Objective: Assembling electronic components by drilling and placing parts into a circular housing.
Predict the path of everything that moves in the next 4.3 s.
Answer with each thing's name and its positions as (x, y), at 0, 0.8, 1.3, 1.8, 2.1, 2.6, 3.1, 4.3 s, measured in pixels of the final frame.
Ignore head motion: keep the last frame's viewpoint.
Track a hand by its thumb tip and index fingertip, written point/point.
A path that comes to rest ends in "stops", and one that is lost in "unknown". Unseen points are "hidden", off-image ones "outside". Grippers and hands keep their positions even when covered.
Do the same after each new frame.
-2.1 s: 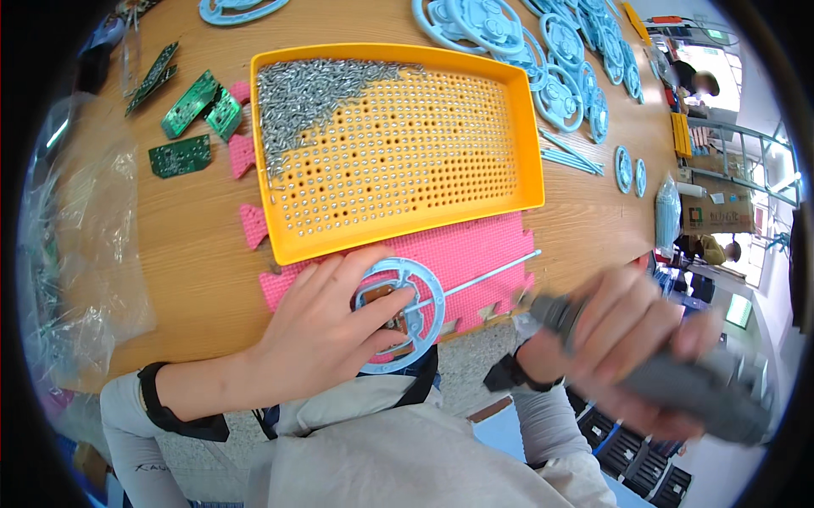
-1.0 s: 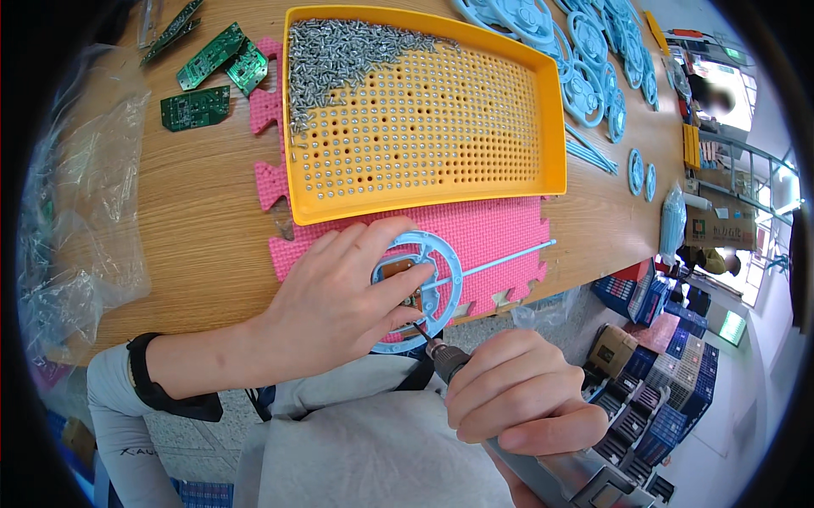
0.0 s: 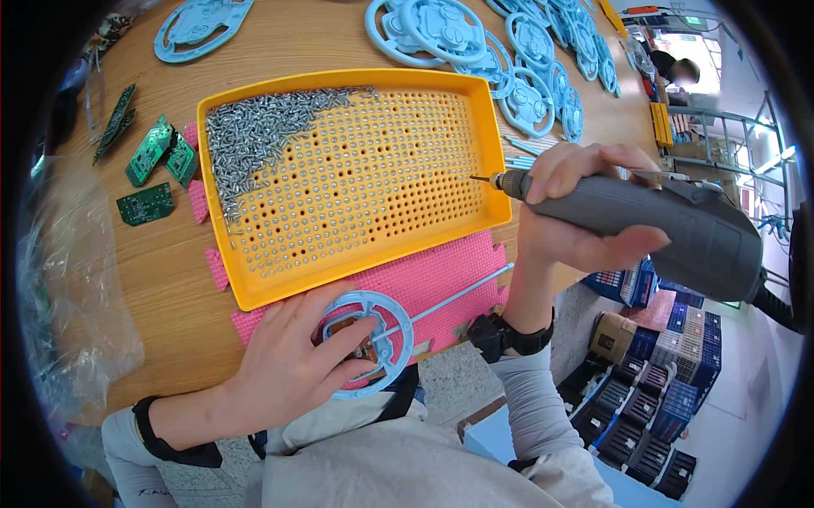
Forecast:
gray electric screwdriver: (636, 222) (653, 321) (526, 450) (491, 491) (523, 480) (630, 281) (635, 251) (635, 251)
blue wheel housing with circuit board and antenna: (361, 344) (366, 344) (365, 342) (365, 340) (361, 342) (357, 337) (346, 328) (330, 328)
blue wheel-shaped cover: (525, 102) (525, 102) (525, 102) (525, 102) (525, 102) (525, 102) (503, 96) (352, 356)
left hand: (364, 373)/(368, 326) (367, 370)/(370, 328) (366, 370)/(363, 335) (365, 367)/(357, 336) (363, 370)/(356, 340) (355, 359)/(365, 323) (348, 348)/(356, 315) (300, 357)/(299, 312)
right hand: (664, 275)/(615, 143) (692, 408)/(703, 265) outside/(477, 418) outside/(394, 451) outside/(399, 427) (571, 307)/(515, 184) (496, 115)/(511, 62) (358, 392)/(363, 363)

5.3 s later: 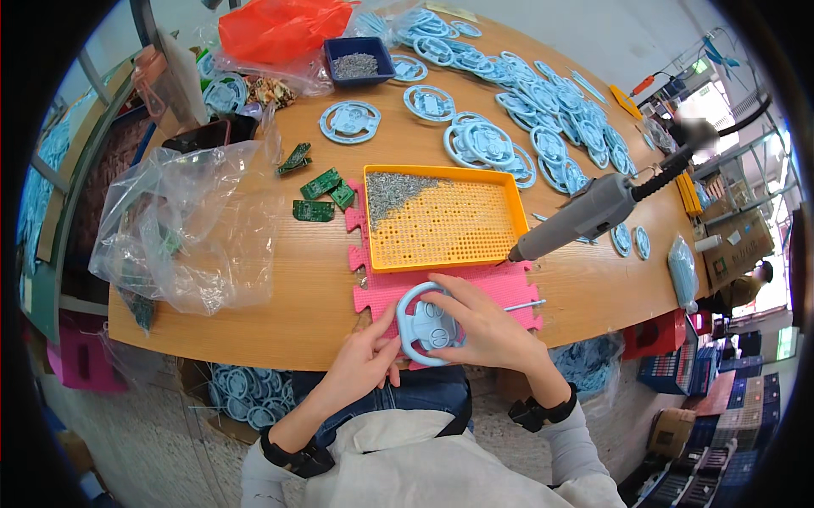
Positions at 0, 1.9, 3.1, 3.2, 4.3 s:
gray electric screwdriver: (575, 220) (575, 220) (555, 191) (542, 184) (546, 199)
blue wheel housing with circuit board and antenna: (420, 337) (451, 323) stops
blue wheel-shaped cover: (430, 324) (446, 319) stops
left hand: (399, 343)/(398, 303) (417, 338)/(457, 314) (440, 353)/(462, 325) (441, 353)/(462, 325) (435, 360)/(463, 332)
right hand: (435, 352)/(428, 298) (473, 342)/(458, 303) (596, 240)/(549, 178) (573, 234)/(529, 176) (606, 239)/(555, 172)

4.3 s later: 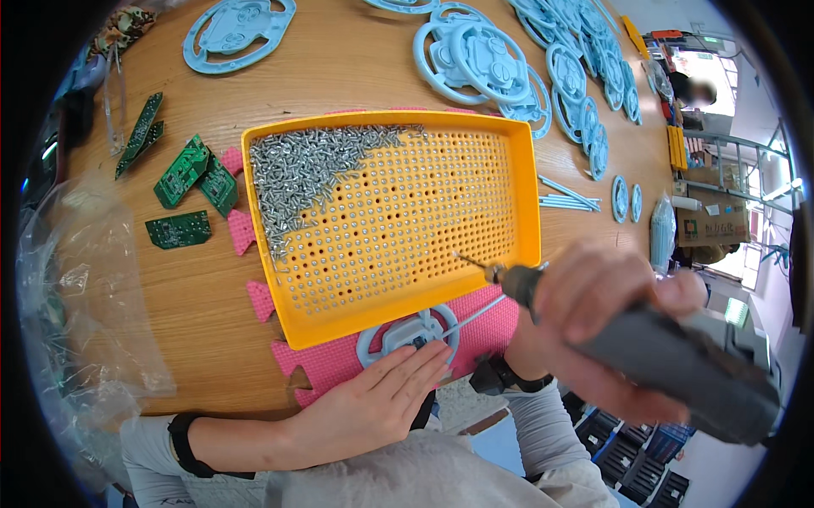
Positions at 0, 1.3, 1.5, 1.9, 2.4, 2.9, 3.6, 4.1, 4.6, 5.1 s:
gray electric screwdriver: (642, 349) (588, 420) (597, 419) (609, 333) (593, 347) (593, 439) (550, 449) (577, 442) (606, 317) (592, 340)
right hand: (672, 446)/(679, 290) (562, 490)/(535, 393) (590, 450)/(566, 418) (613, 441)/(611, 265) (578, 451)/(586, 264) (575, 462)/(576, 429) (496, 456)/(519, 436) (525, 443)/(523, 433) (633, 414)/(629, 243) (568, 438)/(559, 244)

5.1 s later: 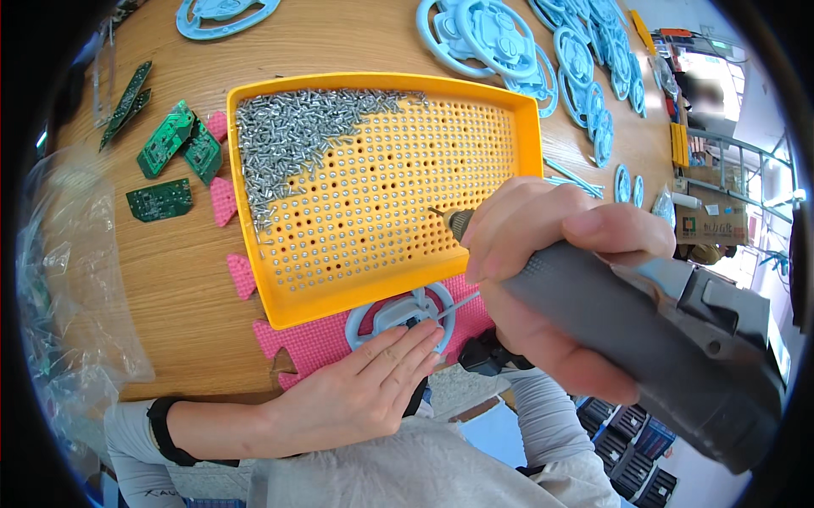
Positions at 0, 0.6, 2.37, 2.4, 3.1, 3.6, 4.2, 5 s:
gray electric screwdriver: (617, 330) (548, 465) (602, 358) (602, 358) (623, 414) (492, 477) (468, 482) (600, 380)
left hand: (387, 388)/(420, 347) (394, 392)/(422, 351) (396, 389)/(426, 346) (395, 389)/(426, 346) (404, 396)/(426, 349) (419, 403)/(449, 355) (425, 399)/(447, 353) (401, 398)/(425, 350)
right hand: (583, 440)/(595, 214) (534, 491)/(559, 459) (606, 467)/(602, 289) (604, 466)/(599, 287) outside/(680, 409) (450, 491)/(463, 485) outside/(445, 469) (595, 477)/(594, 308)

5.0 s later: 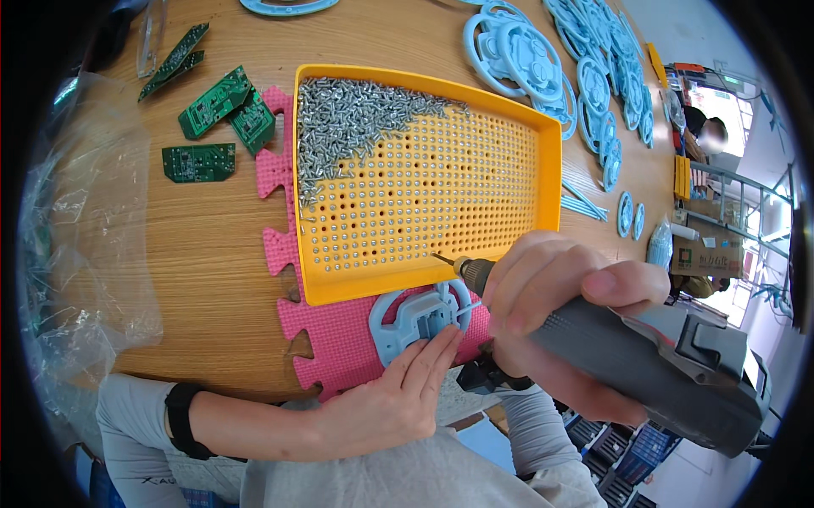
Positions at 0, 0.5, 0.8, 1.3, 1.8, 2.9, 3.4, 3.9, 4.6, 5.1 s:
gray electric screwdriver: (617, 353) (592, 390) (589, 396) (629, 345) (627, 355) (528, 482) (509, 475) (627, 449) (644, 327) (664, 377)
left hand: (408, 392)/(436, 346) (409, 393)/(436, 348) (409, 391)/(436, 346) (413, 384)/(429, 346) (410, 385)/(432, 346) (408, 369)/(457, 344) (412, 365)/(451, 339) (409, 369)/(454, 341) (408, 365)/(454, 340) (439, 362)/(472, 296)
right hand: (610, 452)/(616, 286) (552, 475)/(585, 308) (559, 476)/(591, 309) (635, 422)/(635, 252) (613, 425)/(611, 253) (481, 472)/(501, 461) (464, 466)/(483, 457) (633, 491)/(644, 469) (633, 402)/(626, 233) (673, 446)/(707, 325)

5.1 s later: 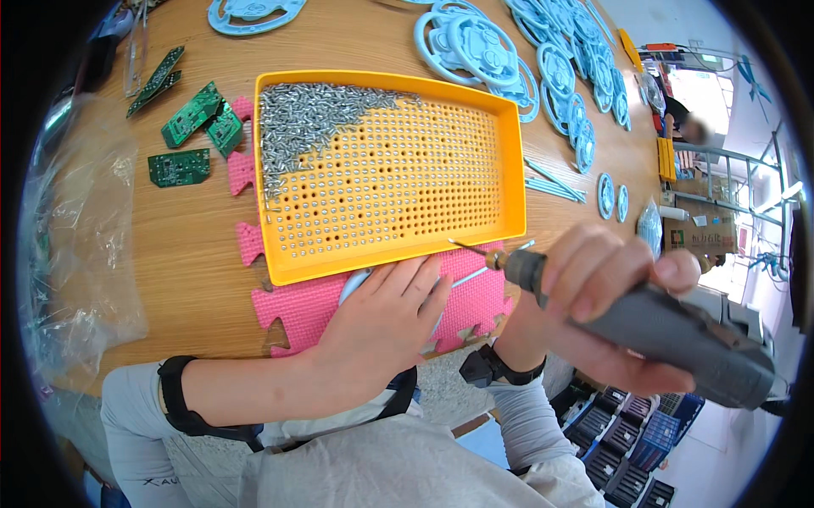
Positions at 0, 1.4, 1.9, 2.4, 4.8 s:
gray electric screwdriver: (636, 324) (610, 344) (574, 302) (576, 207) (576, 207)
blue wheel housing with circuit board and antenna: (392, 302) (389, 309) (369, 317) (167, 476) hidden
blue wheel-shaped cover: (392, 302) (389, 307) (369, 317) (170, 476) hidden
left hand: (419, 352)/(445, 282) (385, 357)/(433, 306) (370, 367)/(407, 312) outside/(155, 468) unknown
right hand: (671, 412)/(680, 264) (580, 406)/(536, 305) (566, 341)/(550, 257) (610, 503)/(639, 473) unknown

